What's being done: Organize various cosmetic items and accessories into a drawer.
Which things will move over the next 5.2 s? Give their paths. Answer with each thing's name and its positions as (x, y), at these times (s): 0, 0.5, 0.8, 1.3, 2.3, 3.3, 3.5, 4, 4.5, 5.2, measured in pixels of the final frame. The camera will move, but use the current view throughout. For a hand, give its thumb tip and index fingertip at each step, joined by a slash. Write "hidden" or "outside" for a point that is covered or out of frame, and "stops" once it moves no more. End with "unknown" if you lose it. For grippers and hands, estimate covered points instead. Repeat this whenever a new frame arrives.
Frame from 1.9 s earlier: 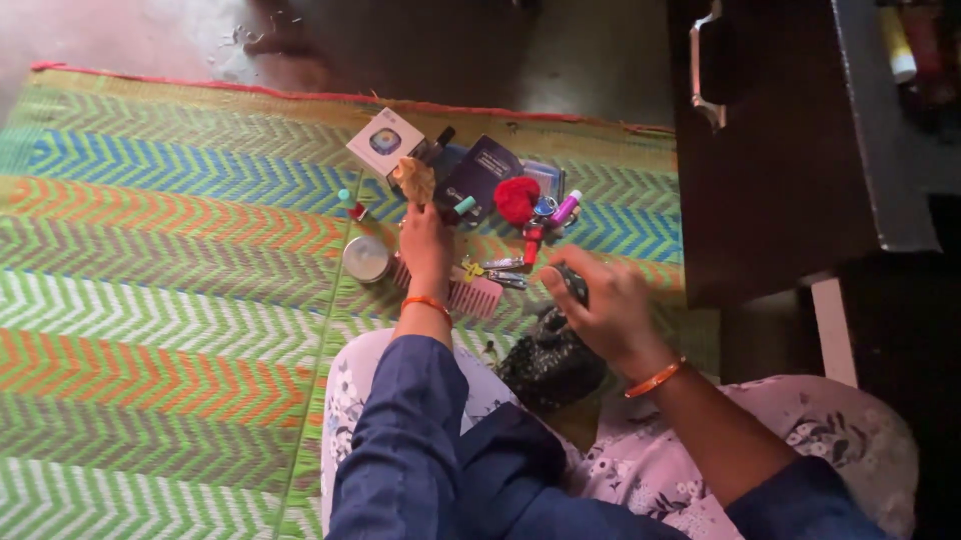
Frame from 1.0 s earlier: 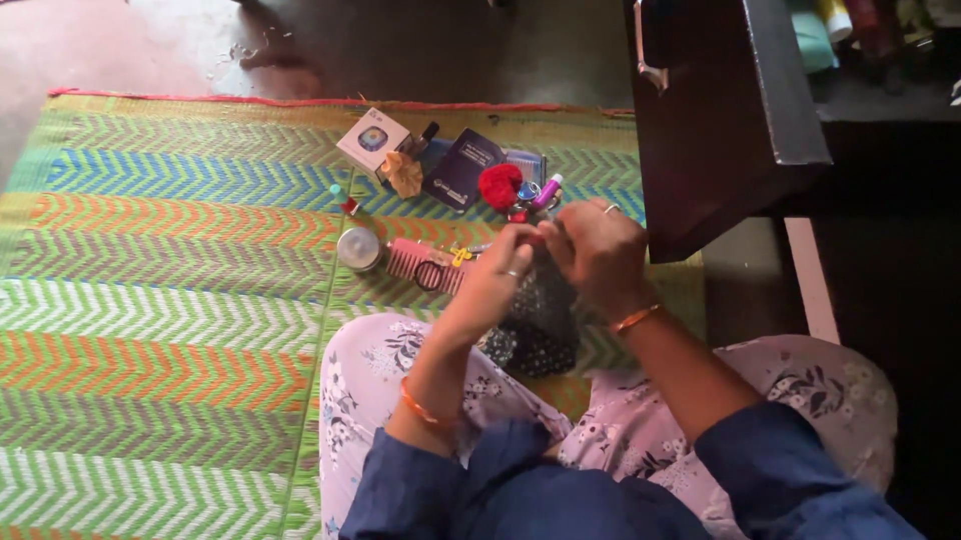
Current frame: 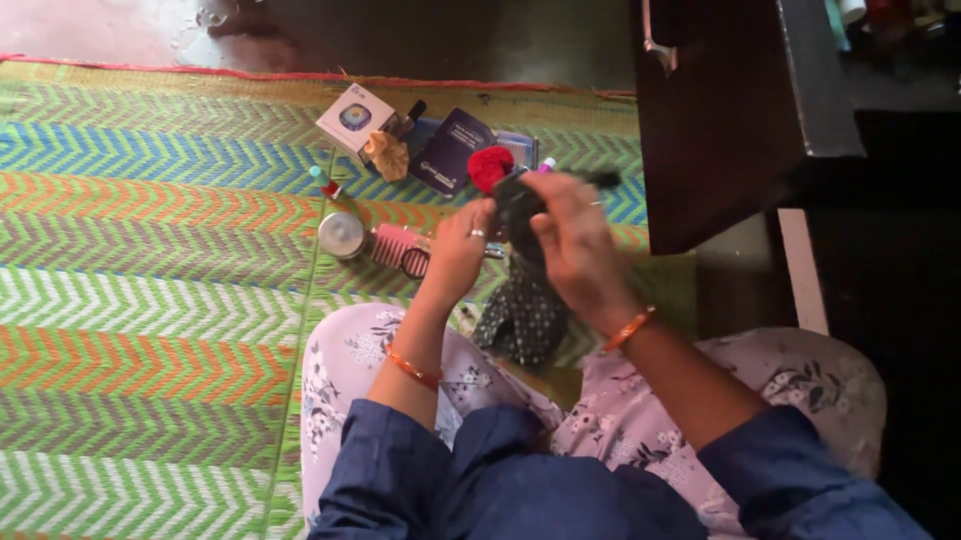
dark nail polish with teal cap: hidden hidden hidden (529, 218) (480, 187) (484, 193) (489, 193) (478, 195) (496, 194) (485, 196)
left hand: (489, 206)/(496, 212) (509, 213)/(512, 213) (512, 223)/(505, 209) (519, 225)/(531, 214) (492, 209)/(499, 199) (496, 205)/(500, 195) (501, 212)/(504, 202) (487, 200)/(494, 204) (480, 198)/(503, 205) (477, 200)/(500, 200)
right hand: (531, 217)/(530, 180) (524, 219)/(531, 218) (551, 196)/(524, 220) (547, 191)/(551, 185) (513, 230)/(508, 191) (528, 208)/(535, 197) (510, 233)/(506, 197) (537, 217)/(546, 186) (527, 237)/(522, 212) (536, 232)/(544, 212)

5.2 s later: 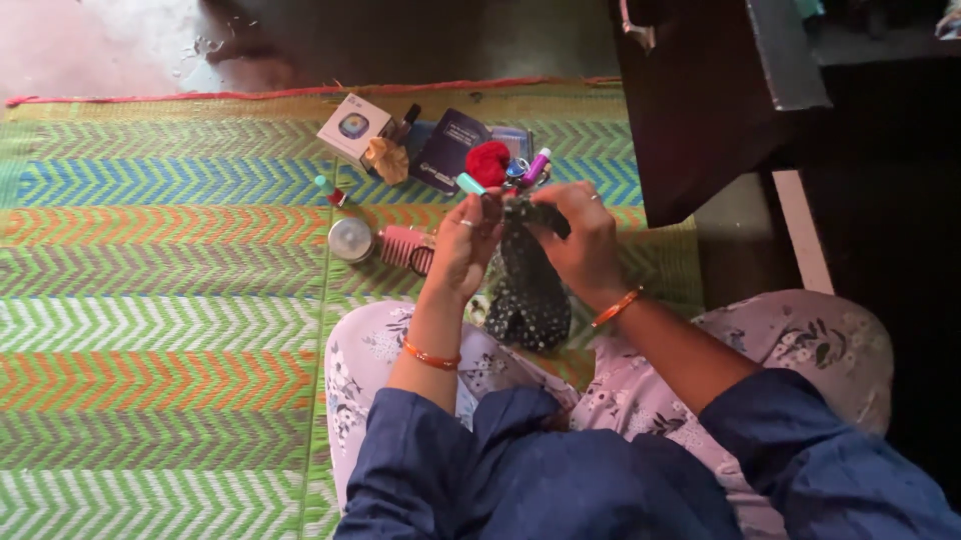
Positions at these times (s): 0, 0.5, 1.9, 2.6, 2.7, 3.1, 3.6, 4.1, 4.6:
dark dotted cloth: (530, 282) (537, 279) (525, 287) (529, 287) (529, 287) (532, 300) (539, 308) (642, 317) (830, 236)
dark nail polish with teal cap: (478, 189) (485, 197) (489, 185) (515, 204) (512, 205) (520, 207) (532, 211) (548, 216) outside
left hand: (470, 194)/(493, 192) (480, 197)/(500, 190) (498, 202)/(505, 185) (512, 224)/(518, 201) (510, 222)/(516, 199) (522, 239)/(524, 217) (532, 248)/(533, 222) (552, 244)/(555, 217) outside
right hand: (529, 221)/(535, 200) (556, 207)/(547, 193) (507, 211)/(514, 187) (533, 209)/(534, 190) (532, 223)/(530, 206) (534, 218)/(532, 194) (531, 199)/(539, 193) (670, 187)/(662, 173) (960, 11)/outside

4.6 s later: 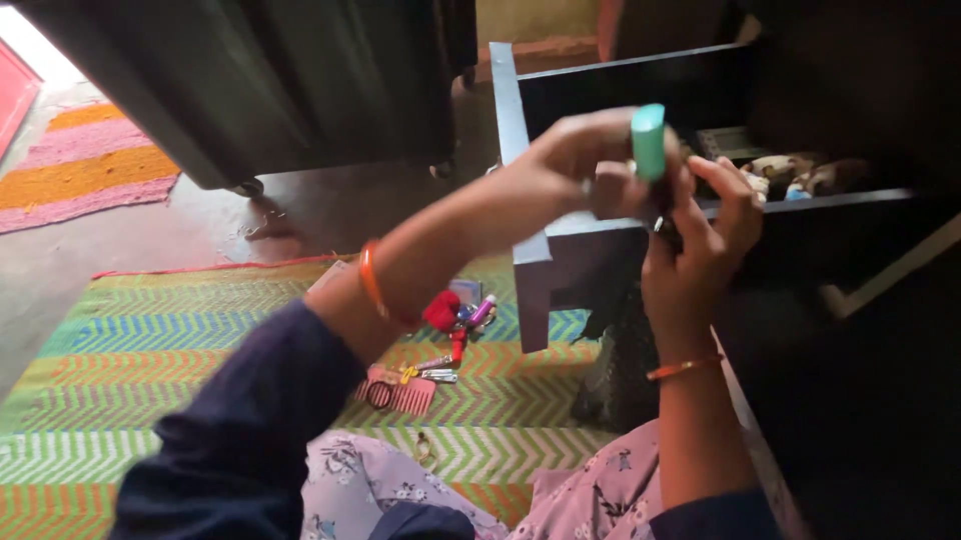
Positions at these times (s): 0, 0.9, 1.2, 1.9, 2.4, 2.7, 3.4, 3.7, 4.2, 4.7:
dark dotted cloth: (619, 368) (631, 306) (628, 301) (626, 327) (626, 341) (628, 331) (626, 331) (630, 328) (631, 336) (609, 315)
dark nail polish with teal cap: (650, 158) hidden hidden (561, 152) hidden hidden hidden hidden hidden (546, 111)
left hand: (645, 196)/(667, 180) (570, 111)/(575, 103) (570, 94)/(576, 88) (561, 128)/(562, 123) (555, 160)/(558, 151) (559, 152)/(556, 147) (570, 112)/(578, 104) (564, 117)/(574, 107) (639, 85)/(650, 74) (503, 161)/(521, 142)
right hand: (659, 204)/(657, 188) (662, 197)/(656, 191) (666, 199)/(658, 194) (675, 208)/(666, 199) (668, 228)/(661, 213) (664, 221)/(662, 207) (676, 214)/(670, 200) (667, 208)/(664, 198) (680, 201)/(681, 197) (689, 229)/(695, 216)

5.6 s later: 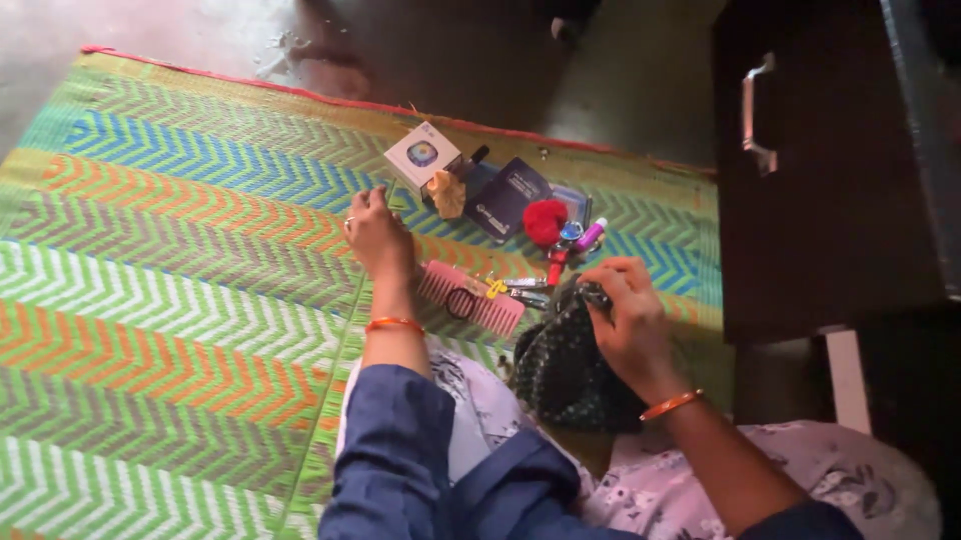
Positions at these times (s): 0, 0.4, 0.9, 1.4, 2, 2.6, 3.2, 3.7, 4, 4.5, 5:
dark dotted cloth: (568, 363) (579, 347) (604, 342) (606, 373) (609, 358) (612, 354) (629, 357) (625, 337) (628, 356) (626, 339) (611, 362)
red nail polish with teal cap: hidden (407, 201) (550, 250) (627, 287) (639, 295) (635, 273) (634, 291) (635, 285) (630, 290) (624, 279) hidden
left hand: (391, 216)/(382, 190) (406, 207)/(399, 198) (514, 230)/(523, 212) (582, 266)/(587, 257) (594, 262)/(605, 265) (607, 273)/(613, 257) (614, 298)/(607, 271) (609, 290)/(600, 275) (607, 291)/(602, 271) (594, 279)/(592, 267) (582, 276)/(574, 294)
right hand: (590, 296)/(587, 279) (599, 287)/(596, 268) (614, 272)/(633, 256) (598, 290)/(610, 266) (616, 271)/(596, 271) (631, 264)/(634, 257) (629, 263)/(638, 244) (649, 247)/(652, 254) (620, 272)/(625, 254) (639, 259)/(636, 244) (589, 288)/(587, 287)

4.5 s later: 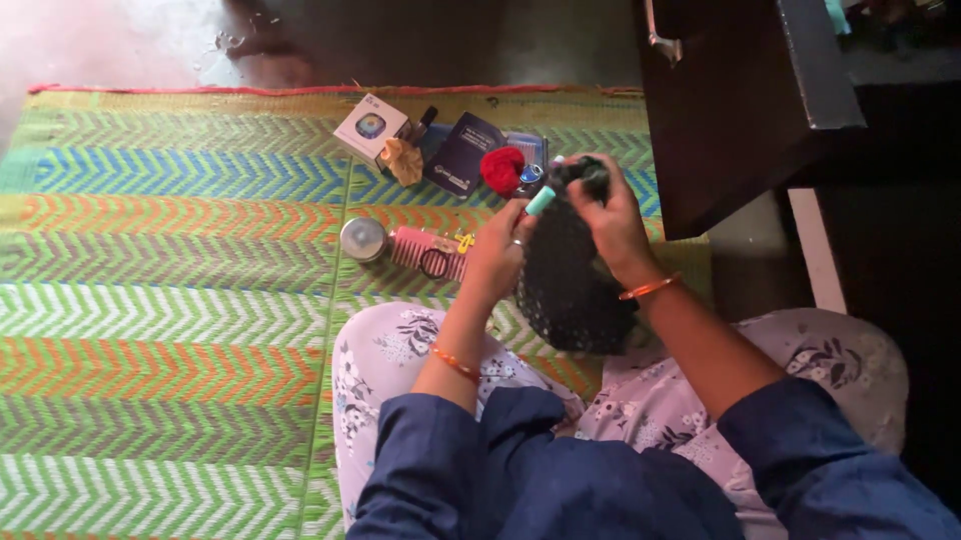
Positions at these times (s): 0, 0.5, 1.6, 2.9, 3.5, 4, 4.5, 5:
dark dotted cloth: (569, 273) (562, 300) (568, 283) (550, 288) (556, 275) (553, 287) (551, 282) (550, 290)
red nail polish with teal cap: (536, 206) hidden (549, 222) (527, 202) (535, 190) (532, 199) (530, 209) (526, 215)
left hand: (532, 217)/(530, 206) (520, 216)/(516, 237) (534, 195)/(545, 245) (509, 183)/(519, 199) (525, 196)/(521, 203) (523, 198)/(528, 206) (518, 197)/(522, 196) (512, 200)/(525, 215)
right hand: (571, 189)/(567, 174) (531, 228)/(531, 229) (560, 201)/(577, 191) (553, 222)/(542, 187) (568, 191)/(555, 173) (522, 195)/(541, 181) (548, 176)/(537, 198) (527, 196)/(547, 188)

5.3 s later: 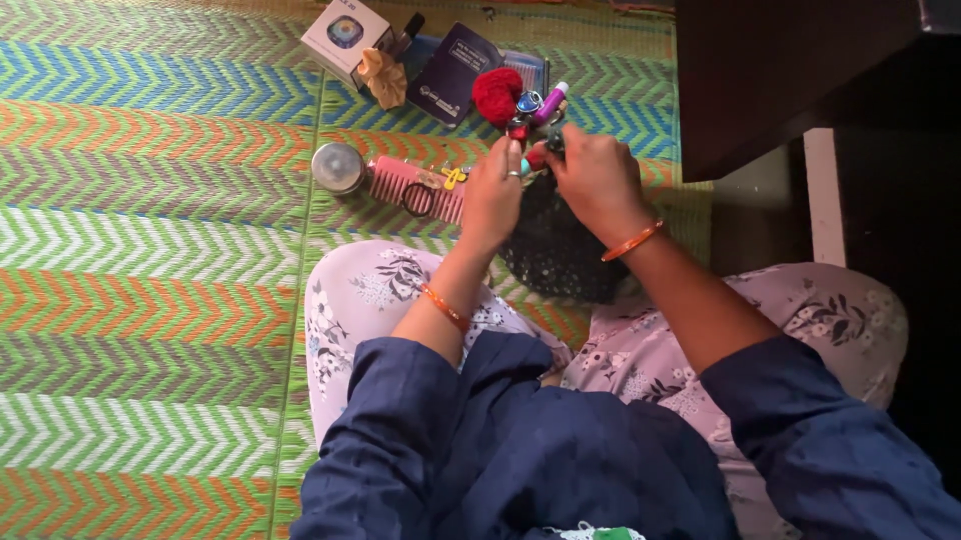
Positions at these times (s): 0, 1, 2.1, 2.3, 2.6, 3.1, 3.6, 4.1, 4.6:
dark dotted cloth: (556, 243) (585, 238) (539, 239) (537, 240) (552, 231) (556, 244) (537, 242) (532, 238) (523, 232)
red nail polish with teal cap: (532, 160) (572, 141) hidden hidden (530, 138) (539, 140) (523, 118) (506, 96) (487, 111)
left hand: (518, 145)/(519, 145) (564, 140)/(567, 155) (502, 123)/(508, 118) (498, 112)/(506, 123) (517, 113)/(518, 140) (527, 132)/(535, 165) (514, 135)/(524, 115) (488, 109)/(517, 128) (473, 108)/(490, 138)
right hand: (534, 146)/(567, 152) (588, 92)/(608, 85) (513, 172)/(509, 128) (521, 162)/(513, 122) (544, 124)/(543, 107) (544, 131)/(542, 109) (504, 150)/(511, 102) (519, 142)/(513, 93) (502, 166)/(505, 115)

